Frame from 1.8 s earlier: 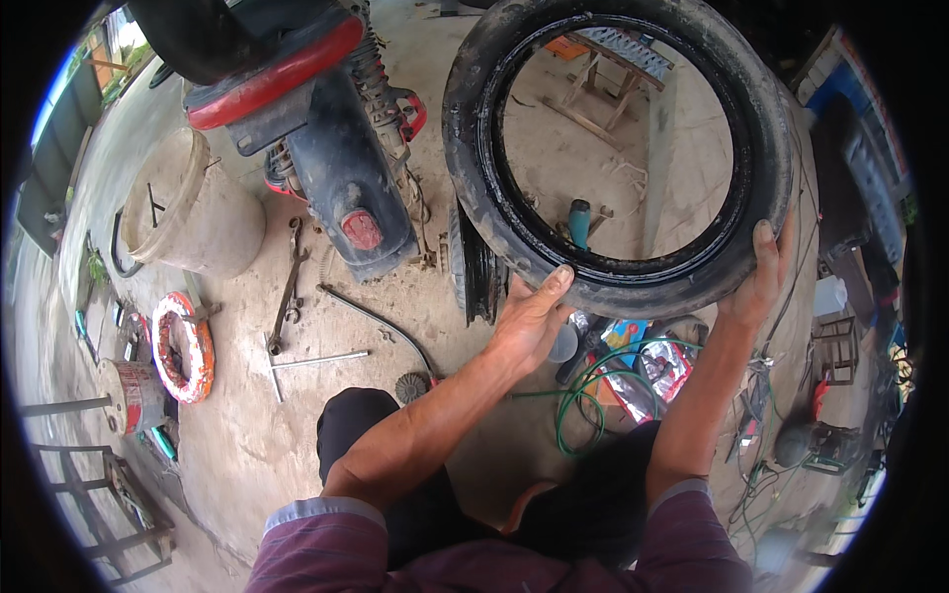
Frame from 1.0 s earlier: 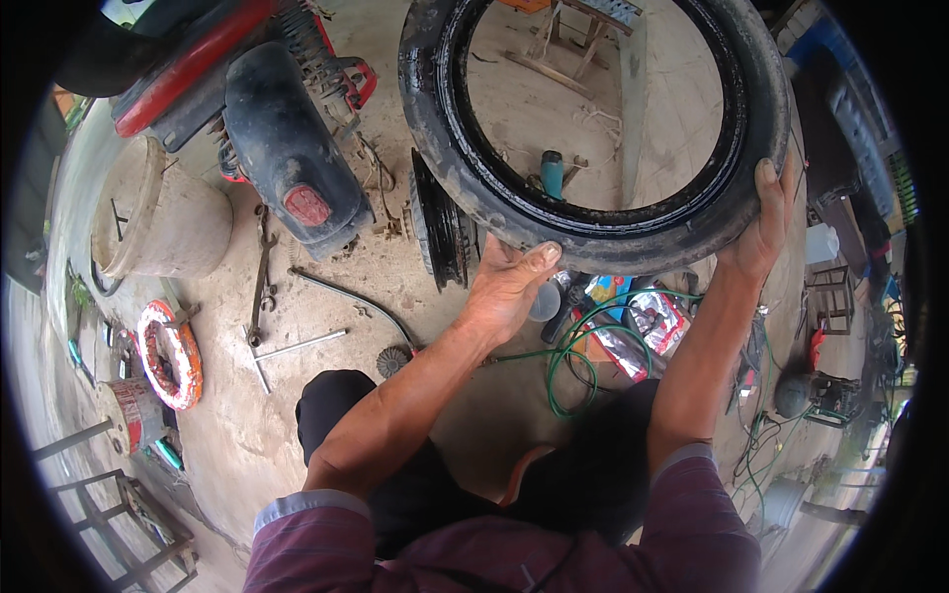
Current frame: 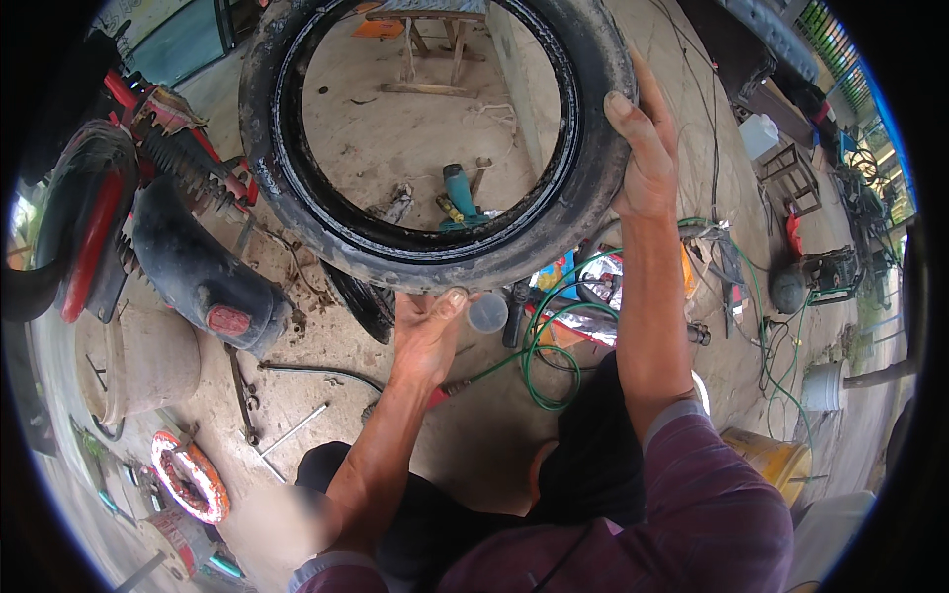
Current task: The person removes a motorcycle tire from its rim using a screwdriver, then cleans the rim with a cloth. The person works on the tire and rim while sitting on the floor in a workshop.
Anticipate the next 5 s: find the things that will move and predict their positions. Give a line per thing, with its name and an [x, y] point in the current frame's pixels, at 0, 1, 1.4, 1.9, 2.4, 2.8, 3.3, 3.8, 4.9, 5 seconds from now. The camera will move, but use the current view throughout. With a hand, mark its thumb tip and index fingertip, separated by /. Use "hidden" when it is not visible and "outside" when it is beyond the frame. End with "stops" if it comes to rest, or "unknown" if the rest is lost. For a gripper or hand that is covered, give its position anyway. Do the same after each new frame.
worn black motorcycle tire: [436, 116] [471, 119] [473, 177] [438, 329] [274, 520] outside [240, 572] stops
left hand: [459, 296]/[430, 248] [461, 287]/[463, 257] [409, 322]/[436, 302] [327, 504]/[353, 482] outside outside [302, 533]/[316, 531] [328, 520]/[335, 519] outside outside
right hand: [608, 100]/[609, 44] [647, 95]/[649, 67] [680, 148]/[679, 113] [607, 230]/[530, 175] [386, 388]/[342, 360] [354, 419]/[323, 408] [327, 383]/[299, 374] [328, 360]/[307, 352] [381, 457]/[362, 443] [387, 454]/[366, 441]

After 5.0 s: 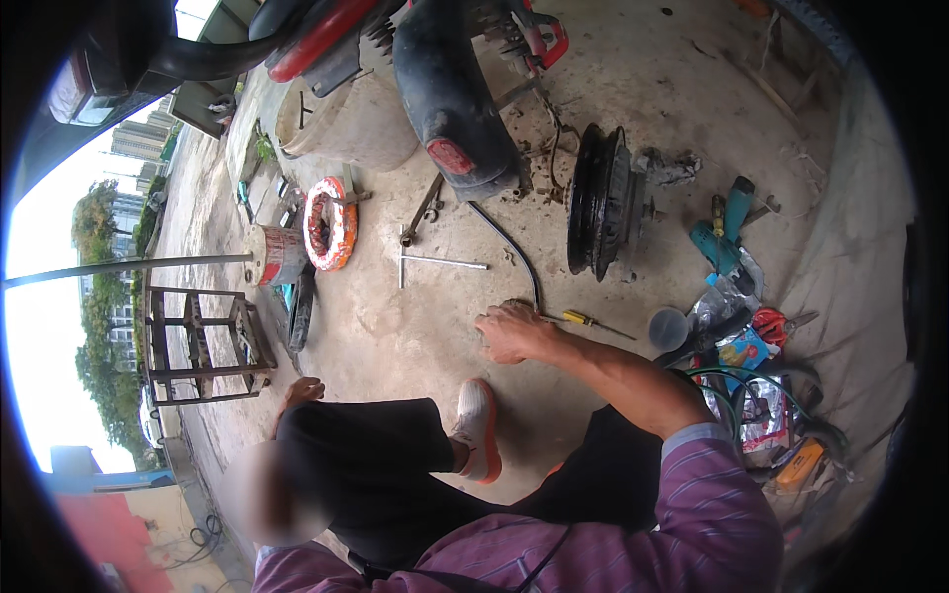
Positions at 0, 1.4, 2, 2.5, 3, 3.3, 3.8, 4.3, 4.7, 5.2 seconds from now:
black cloth: hidden [312, 230] [312, 230] [314, 226] [260, 218] [256, 195] [417, 281] [422, 291] [437, 289] [456, 318]
screwdriver with blue-black handle: hidden hidden [326, 250] [307, 240] [235, 232] [241, 213] [460, 251] [443, 238] [445, 224] [448, 207]
left hand: [321, 385]/[321, 382] [318, 281]/[314, 282] [333, 255]/[335, 262] [310, 241]/[311, 243] [229, 237]/[232, 223] [227, 222]/[236, 193] [450, 256]/[464, 231] [432, 241]/[440, 230] [423, 216]/[431, 199] [447, 298]/[460, 279]
right hand: [486, 346]/[483, 321] [427, 297]/[422, 286] [433, 300]/[433, 291] [433, 298]/[433, 290] [429, 294]/[426, 284] [419, 290]/[419, 279] [455, 278]/[460, 262] [434, 294]/[436, 272] [447, 300]/[451, 274] [482, 305]/[492, 302]

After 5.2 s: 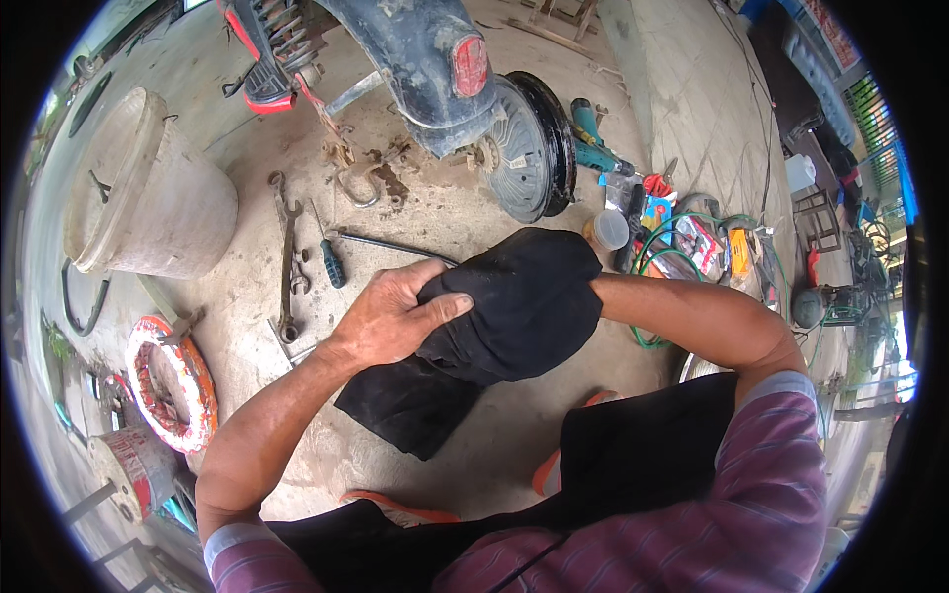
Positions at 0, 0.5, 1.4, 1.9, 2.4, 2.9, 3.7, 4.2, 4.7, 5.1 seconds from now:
black cloth: [489, 326] [513, 303] [522, 230] [503, 266] [503, 272] [495, 256] [467, 269] [462, 286] [451, 287] [463, 275]
black wheel rim with hub motor: [526, 148] [526, 148] [526, 148] [537, 145] [538, 153] [514, 151] [492, 175] [477, 192] [477, 196] [494, 176]
left hand: [469, 306]/[449, 286] [495, 300]/[486, 286] [495, 277]/[492, 261] [511, 196]/[480, 175] [495, 205]/[474, 191] [506, 156]/[481, 147] [462, 162]/[439, 156] [417, 209]/[395, 208] [390, 192]/[380, 207] [473, 235]/[454, 213]
right hand: [498, 294]/[482, 300] [554, 212]/[524, 212] [565, 104]/[571, 107] [543, 172]/[543, 181] [570, 94]/[568, 94] [529, 130]/[524, 118] [495, 132]/[500, 131] [487, 139]/[495, 134] [489, 134]/[493, 129] [508, 127]/[504, 124]

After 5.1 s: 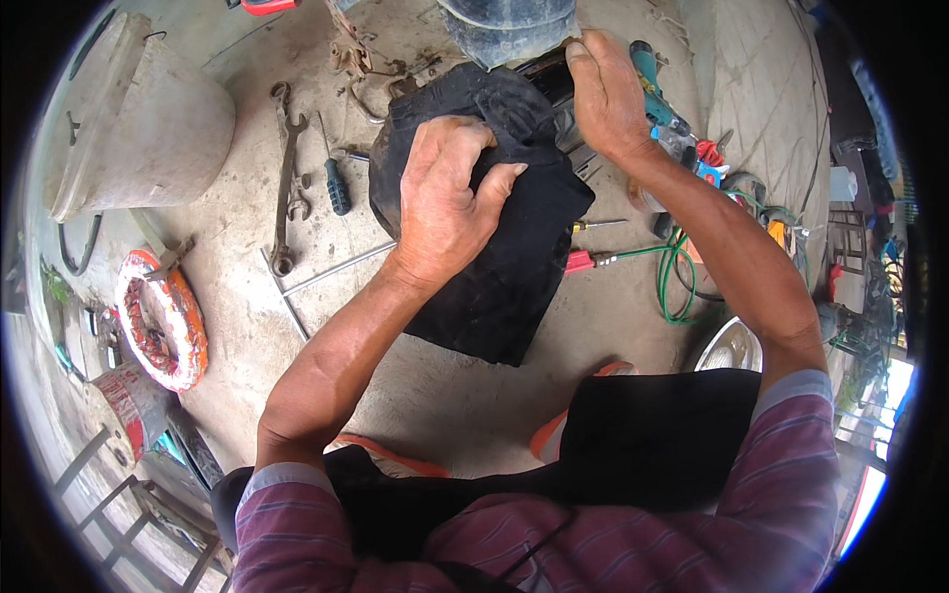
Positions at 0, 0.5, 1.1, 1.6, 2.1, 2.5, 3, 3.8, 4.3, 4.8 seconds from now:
black cloth: [497, 222] [484, 259] [492, 239] [481, 254] [488, 251] [486, 239] [479, 244] [490, 200] [492, 236] [491, 229]
black wheel rim with hub motor: [549, 104] [539, 132] [554, 128] [549, 126] [552, 133] [569, 125] [552, 128] [585, 91] [565, 117] [570, 115]
left hand: [514, 172]/[494, 142] [478, 231]/[455, 228] [478, 128]/[456, 108] [448, 174]/[436, 157] [490, 137]/[471, 124] [536, 108]/[518, 89] [501, 170]/[482, 144] [549, 183]/[558, 126] [481, 175]/[468, 146] [513, 148]/[491, 115]
right hand: [572, 49]/[566, 46] [615, 58]/[594, 47] [608, 61]/[590, 47] [631, 56]/[614, 49] [555, 130]/[541, 70] [589, 130]/[573, 68] [596, 128]/[566, 71] [582, 113]/[567, 55] [615, 108]/[584, 43] [604, 117]/[571, 52]

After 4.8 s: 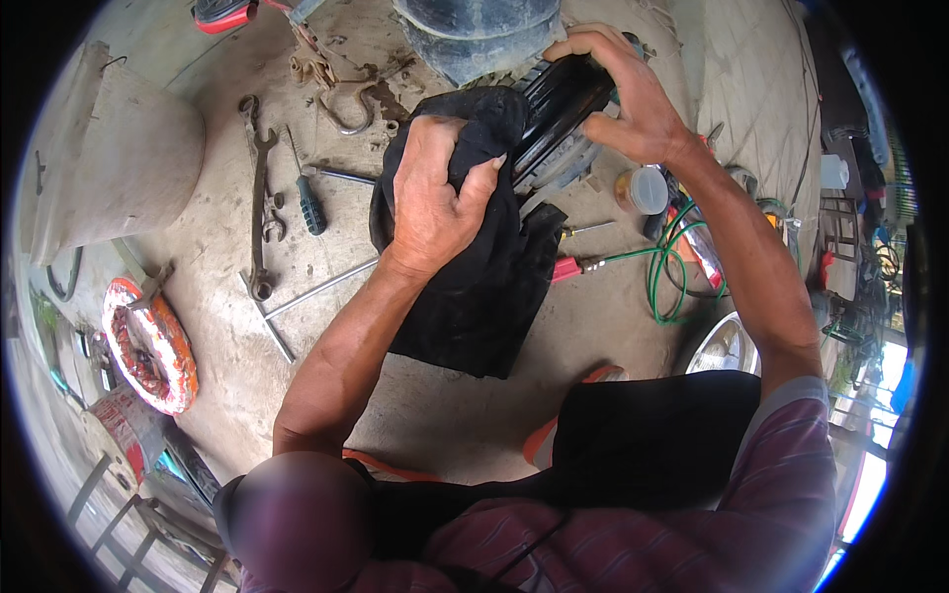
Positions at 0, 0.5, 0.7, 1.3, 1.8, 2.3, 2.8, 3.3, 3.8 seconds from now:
black cloth: [472, 252] [464, 269] [470, 263] [468, 276] [469, 273] [462, 267] [441, 297] [447, 291] [468, 250]
black wheel rim with hub motor: [555, 126] [529, 128] [543, 125] [534, 133] [540, 127] [543, 131] [537, 123] [537, 125] [564, 105]
left hand: [493, 162]/[468, 127] [412, 198]/[396, 179] [449, 186]/[430, 137] [464, 236]/[458, 203] [435, 250]/[436, 226] [422, 301]/[395, 298] [359, 311]/[352, 310] [259, 227]/[266, 243] [538, 166]/[505, 150]
right hand: [591, 125]/[555, 53] [586, 105]/[557, 45] [587, 107]/[560, 48] [598, 104]/[568, 42] [605, 97]/[575, 39] [612, 104]/[582, 42] [588, 101]/[562, 41] [581, 96]/[556, 43] [596, 105]/[564, 49]

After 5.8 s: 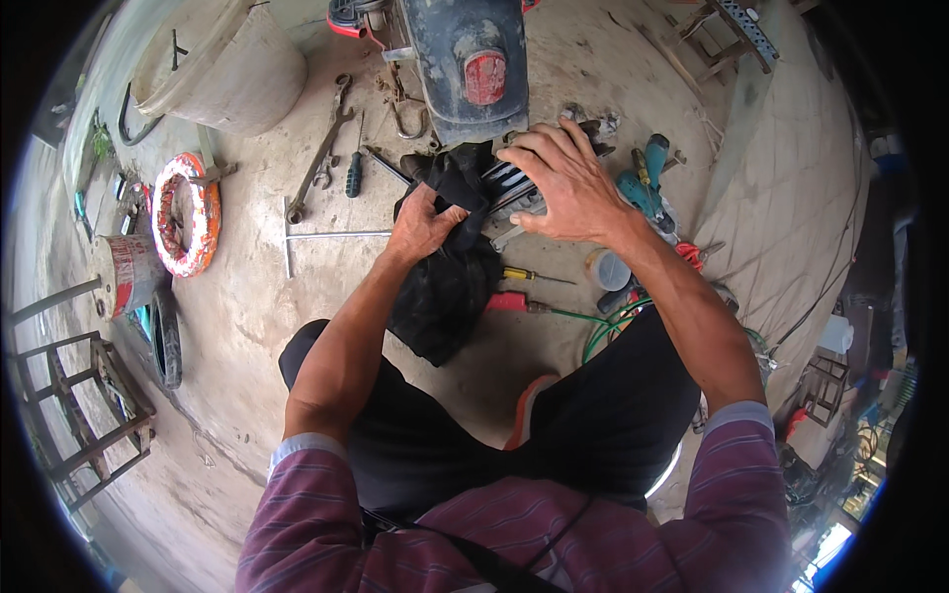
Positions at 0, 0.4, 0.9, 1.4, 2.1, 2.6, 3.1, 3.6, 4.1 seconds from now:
black cloth: [448, 259] [454, 254] [461, 246] [470, 241] [440, 255] [452, 240] [442, 246] [435, 256] [451, 248]
black wheel rim with hub motor: [512, 185] [526, 190] [535, 191] [538, 181] [506, 176] [522, 174] [498, 178] [499, 172] [506, 170]
left hand: [471, 208]/[455, 185] [502, 200]/[473, 181] [505, 219]/[477, 178] [506, 199]/[473, 181] [436, 203]/[434, 188] [487, 188]/[453, 162] [456, 201]/[429, 169] [412, 200]/[389, 192] [442, 209]/[438, 193]
right hand: [533, 203]/[517, 147] [540, 208]/[519, 166] [540, 211]/[531, 166] [539, 200]/[540, 151] [535, 188]/[532, 140] [525, 188]/[523, 143] [519, 190]/[515, 145] [535, 176]/[539, 132] [535, 176]/[542, 132]

